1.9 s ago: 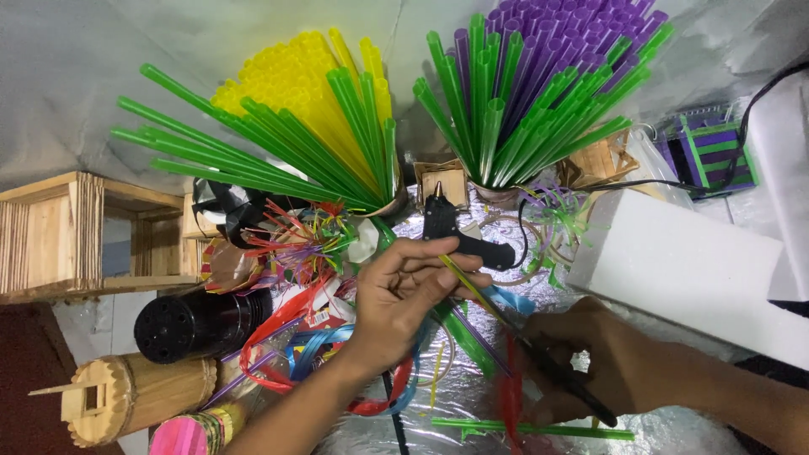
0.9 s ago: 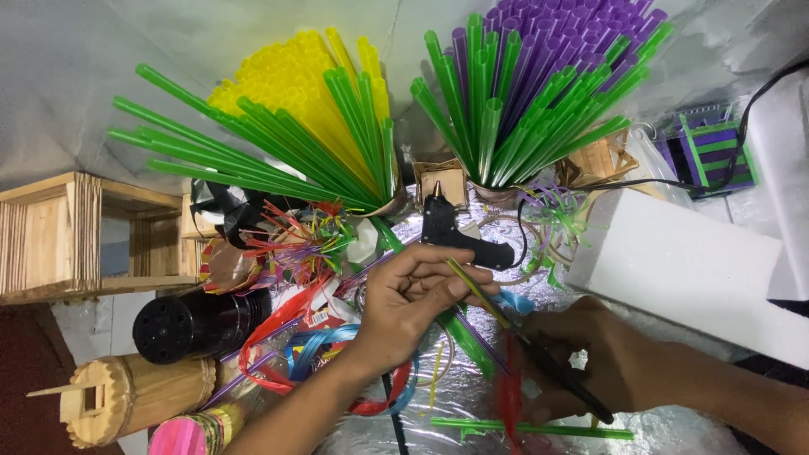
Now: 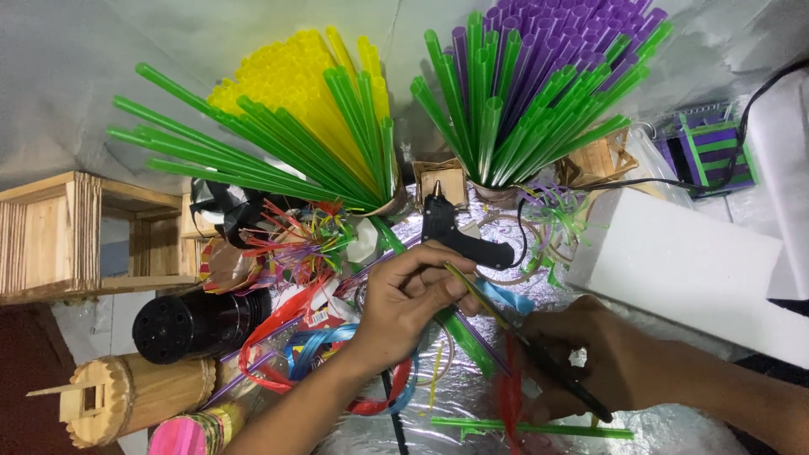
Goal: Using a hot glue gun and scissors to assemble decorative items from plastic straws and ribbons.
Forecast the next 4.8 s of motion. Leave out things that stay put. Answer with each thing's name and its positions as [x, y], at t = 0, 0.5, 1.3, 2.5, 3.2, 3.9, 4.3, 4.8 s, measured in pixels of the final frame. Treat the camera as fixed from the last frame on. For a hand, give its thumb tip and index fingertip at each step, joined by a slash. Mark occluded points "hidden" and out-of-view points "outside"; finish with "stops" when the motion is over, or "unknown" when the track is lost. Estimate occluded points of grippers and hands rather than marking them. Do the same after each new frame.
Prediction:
short yellow straw piece: [474, 289] [474, 290] [476, 291] [482, 296] [483, 294] [424, 259] [428, 259] [437, 263]
left hand: [462, 286]/[470, 269] [463, 287]/[470, 270] [467, 289]/[471, 275] [474, 292]/[477, 286] [483, 301]/[489, 289] [405, 249]/[419, 228] [406, 249]/[412, 218] [433, 262]/[422, 227]
right hand: [524, 416]/[528, 377] [526, 418]/[532, 377] [524, 421]/[529, 375] [532, 423]/[531, 381] [529, 419]/[540, 378] [548, 438]/[543, 392] [545, 437]/[544, 396] [541, 431]/[536, 388]

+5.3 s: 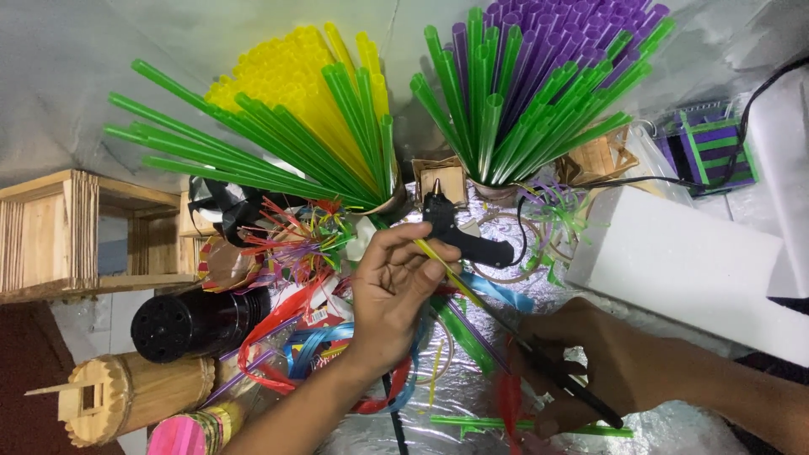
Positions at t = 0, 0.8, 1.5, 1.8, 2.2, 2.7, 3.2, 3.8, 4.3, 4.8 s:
short yellow straw piece: [442, 267] [448, 261] [448, 260] [448, 260] [448, 260] [448, 261] [448, 261] [462, 271] [462, 272] [472, 278]
black-handled scissors: [544, 361] [540, 353] [538, 350] [538, 350] [537, 349] [537, 348] [535, 348] [538, 350] stops
left hand: [438, 265]/[430, 231] [445, 269]/[433, 226] [450, 271]/[433, 226] [450, 272]/[432, 226] [437, 262]/[432, 226] [439, 263]/[432, 228] [440, 265]/[432, 227] [452, 271]/[446, 236] [439, 262]/[444, 236] [453, 268]/[456, 241]
right hand: [528, 429]/[533, 388] [523, 411]/[536, 377] [525, 409]/[534, 375] [530, 414]/[537, 374] [531, 415]/[533, 376] [530, 412]/[535, 373] [525, 414]/[533, 372] [533, 410]/[534, 372] stops

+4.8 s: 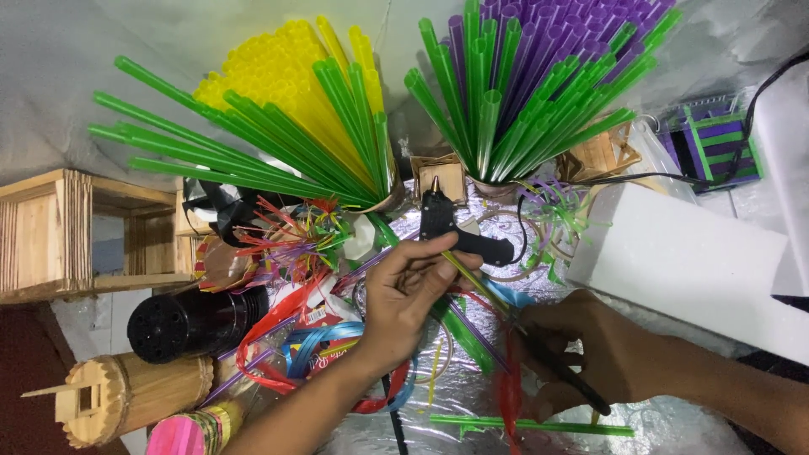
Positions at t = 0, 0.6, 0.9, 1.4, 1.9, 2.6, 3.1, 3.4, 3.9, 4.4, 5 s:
short yellow straw piece: [470, 278] [470, 279] [470, 280] [472, 280] [472, 280] [472, 282] [476, 286] [477, 287] [477, 286] [461, 274] [438, 260]
left hand: [451, 268]/[455, 240] [443, 265]/[454, 241] [445, 267]/[457, 243] [442, 260]/[455, 238] [440, 259]/[453, 249] [444, 261]/[455, 254] [449, 263]/[458, 259] [452, 265]/[461, 262] [452, 265]/[462, 261] [443, 262]/[451, 249] [420, 251]/[426, 229]
right hand: [530, 412]/[534, 373] [528, 413]/[533, 371] [527, 414]/[534, 373] [523, 412]/[537, 372] [527, 414]/[536, 372] [527, 413]/[529, 373] [525, 414]/[534, 374] [525, 412]/[536, 371] [525, 413]/[534, 369] [539, 416]/[537, 378] [546, 422]/[540, 381]

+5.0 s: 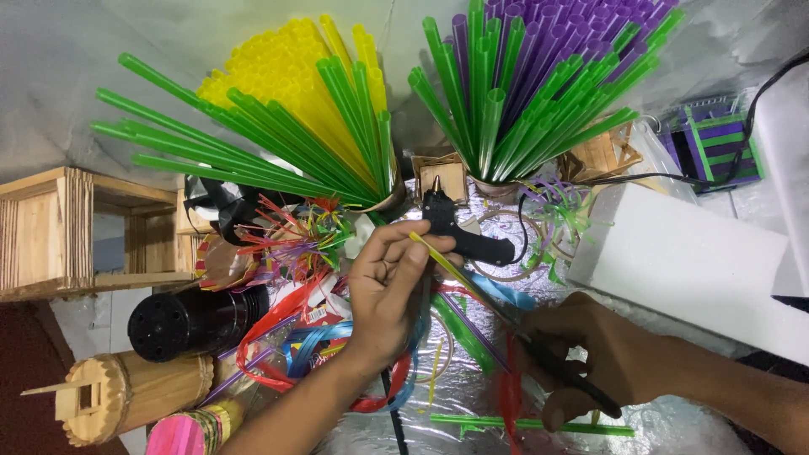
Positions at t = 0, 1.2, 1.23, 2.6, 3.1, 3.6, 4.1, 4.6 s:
short yellow straw piece: [440, 259] [434, 255] [434, 255] [442, 257] [442, 258] [450, 265] stops

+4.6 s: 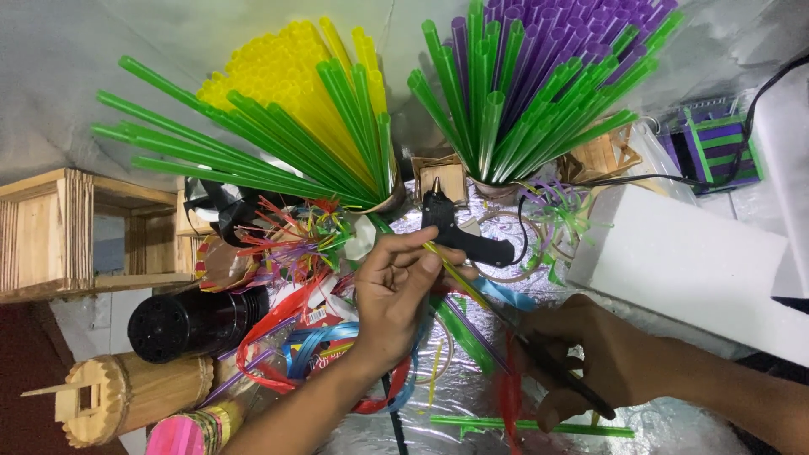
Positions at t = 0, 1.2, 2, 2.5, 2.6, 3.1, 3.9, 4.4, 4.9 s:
short yellow straw piece: [454, 270] [465, 277] [467, 279] [469, 280] [469, 280] [471, 281] [474, 283] stops
left hand: [434, 259]/[435, 236] [440, 263]/[446, 242] [439, 262]/[446, 244] [440, 263]/[449, 244] [440, 263]/[449, 244] [443, 264]/[451, 247] [445, 266]/[456, 250] [446, 265]/[456, 255] [448, 268]/[459, 261]

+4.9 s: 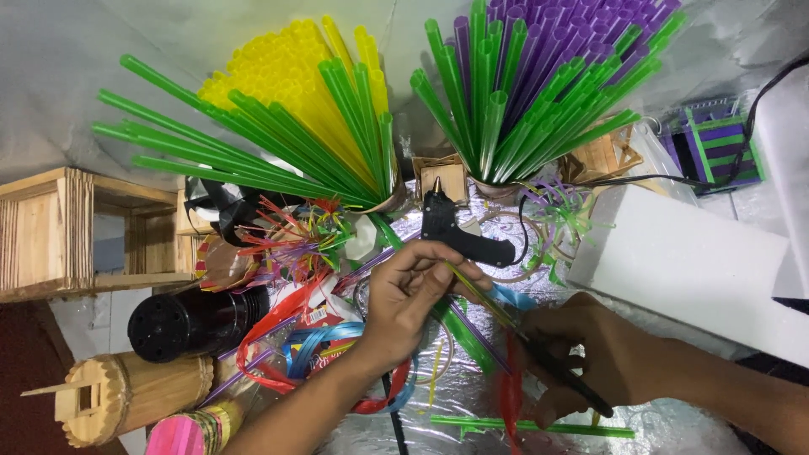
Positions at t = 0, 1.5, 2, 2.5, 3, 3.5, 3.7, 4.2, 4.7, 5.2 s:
short yellow straw piece: [477, 289] [480, 291] [479, 290] [452, 272] [437, 261] stops
left hand: [448, 268]/[459, 262] [458, 273]/[468, 266] [464, 279]/[468, 264] [432, 259]/[438, 240] [415, 252]/[421, 229] [406, 247]/[413, 225] stops
right hand: [536, 418]/[528, 379] [534, 420]/[537, 375] [536, 419]/[532, 375] [543, 422]/[528, 379] [549, 428]/[534, 384] [548, 434]/[549, 385] [551, 430]/[542, 386] [549, 431]/[541, 387] [552, 428]/[536, 380] [544, 430]/[544, 383]

